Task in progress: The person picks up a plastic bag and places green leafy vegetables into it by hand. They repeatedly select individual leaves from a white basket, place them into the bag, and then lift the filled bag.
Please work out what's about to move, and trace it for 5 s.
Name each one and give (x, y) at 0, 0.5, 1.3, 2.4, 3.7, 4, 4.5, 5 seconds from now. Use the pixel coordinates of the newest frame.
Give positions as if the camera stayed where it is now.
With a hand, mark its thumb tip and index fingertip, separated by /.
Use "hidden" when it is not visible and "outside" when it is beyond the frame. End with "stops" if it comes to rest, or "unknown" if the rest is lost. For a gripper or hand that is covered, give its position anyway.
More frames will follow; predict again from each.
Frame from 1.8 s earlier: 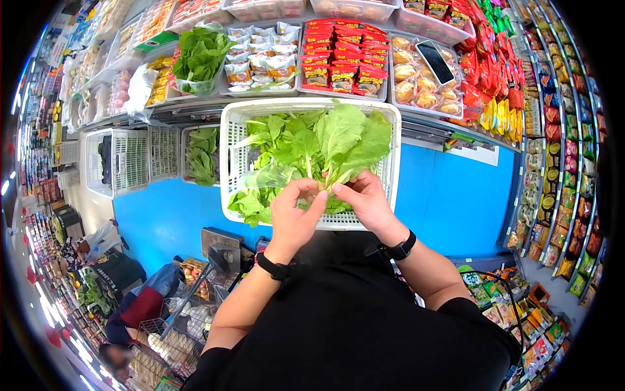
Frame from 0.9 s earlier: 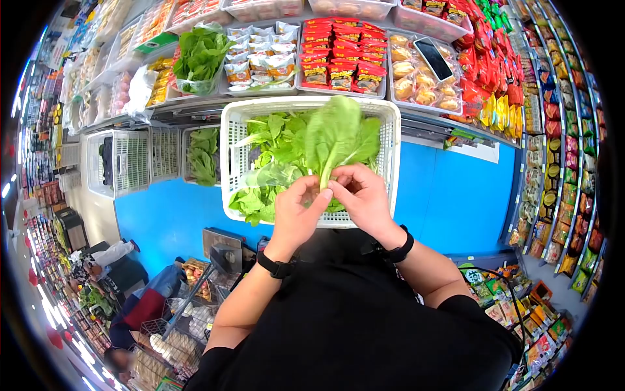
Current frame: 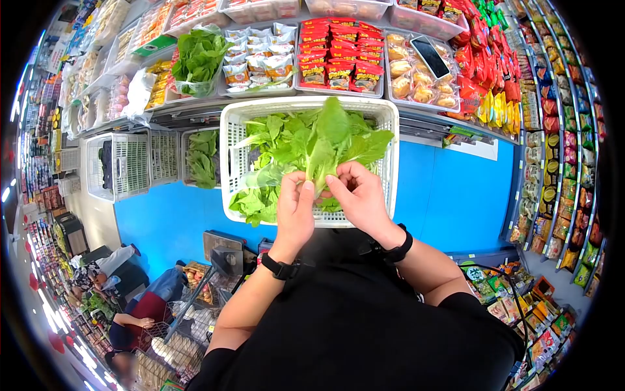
broad-leaved bok choy bunch: (330, 147) (317, 146) (317, 143) (311, 166) (287, 199) (283, 200) (277, 193) (270, 192)
left hand: (310, 181)/(310, 174) (314, 181)/(313, 174) (316, 179)/(307, 163) (291, 208)/(287, 198) (243, 188)/(242, 182) (256, 189)/(256, 184) (254, 182)/(252, 181) (258, 182)/(257, 180)
right hand: (328, 177)/(334, 177) (333, 168)/(338, 167) (328, 183)/(328, 179) (328, 177)/(317, 164) (291, 202)/(296, 199) (281, 202)/(288, 198) (273, 203)/(291, 199) (271, 202)/(274, 199)

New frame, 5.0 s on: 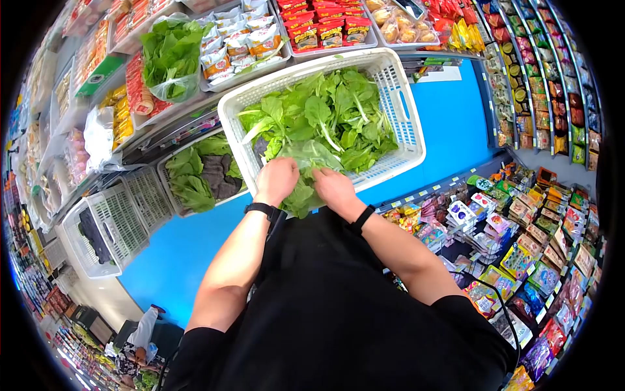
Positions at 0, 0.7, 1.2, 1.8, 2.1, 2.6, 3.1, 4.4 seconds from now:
clear plastic bag: (306, 162) (303, 158) (304, 158) (287, 171) stops
leafy bok choy bunch: hidden hidden hidden hidden hidden hidden (355, 131) (338, 108)
left hand: (294, 166)/(291, 165) (296, 165)/(294, 166) (296, 164)/(293, 164) (357, 153)/(352, 149) (354, 163)/(349, 160) (360, 169)/(354, 167) (362, 167)/(356, 165) (363, 125)/(361, 124)
right hand: (317, 181)/(318, 176) (308, 180)/(307, 171) (304, 180)/(301, 168) (370, 113)/(371, 106) (347, 126)/(343, 116) (364, 108)/(374, 106) (368, 134)/(371, 115) (374, 121)/(367, 113)

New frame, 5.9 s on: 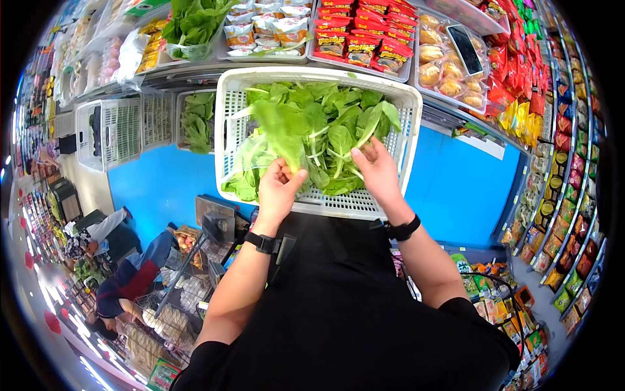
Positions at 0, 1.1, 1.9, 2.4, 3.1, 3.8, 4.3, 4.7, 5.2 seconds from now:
clear plastic bag: (254, 159) (254, 159) (276, 161) (278, 160) (290, 167) (290, 165) (293, 164) (285, 159) (284, 158)
leafy bok choy bunch: (284, 133) (292, 161) (254, 189) (248, 191) (268, 200) (277, 193) (272, 193) (274, 177) hidden
left hand: (303, 167)/(298, 159) (265, 183)/(263, 177) (235, 161)/(234, 158) (238, 159)/(236, 158) (254, 155)/(259, 155) (265, 154)/(263, 154) (272, 155)/(271, 154) (271, 160)/(269, 157) (269, 161)/(268, 159)
right hand: (354, 147)/(364, 134) (304, 167)/(305, 141) (265, 202)/(257, 189) (261, 209)/(250, 194) (277, 221)/(275, 207) (283, 209)/(283, 198) (277, 210)/(277, 201) (279, 181)/(281, 167) (280, 175)/(282, 159)

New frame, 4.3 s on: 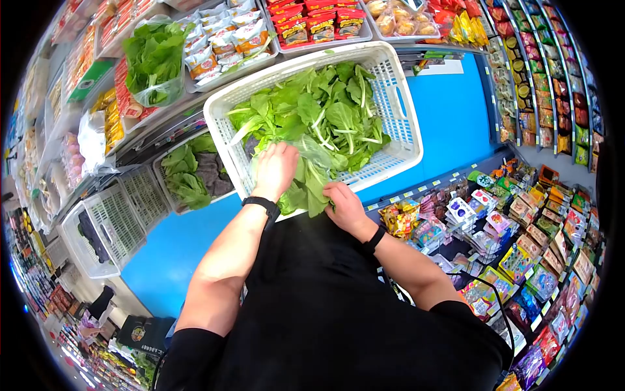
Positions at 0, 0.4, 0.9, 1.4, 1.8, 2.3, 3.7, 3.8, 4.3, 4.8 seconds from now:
clear plastic bag: (307, 161) (299, 161) (299, 159) (297, 171) (292, 170) (286, 171) (270, 177) (271, 166) (343, 153) (400, 82)
leafy bok choy bunch: (315, 188) (306, 174) hidden hidden hidden hidden hidden hidden hidden hidden
left hand: (295, 154)/(293, 154) (297, 159)/(293, 158) (296, 160)/(293, 160) (254, 198)/(249, 199) (257, 201)/(258, 202) (271, 212)/(257, 205) (221, 211)/(208, 191) (217, 205)/(202, 184) (263, 167)/(275, 140) (364, 48)/(369, 37)
right hand: (328, 202)/(326, 192) (312, 176)/(308, 162) (309, 171)/(303, 156) (359, 160)/(359, 155) (338, 159)/(340, 158) (326, 148)/(330, 148) (308, 137)/(307, 119) (323, 127)/(325, 106) (392, 126)/(387, 109) (449, 51)/(440, 47)

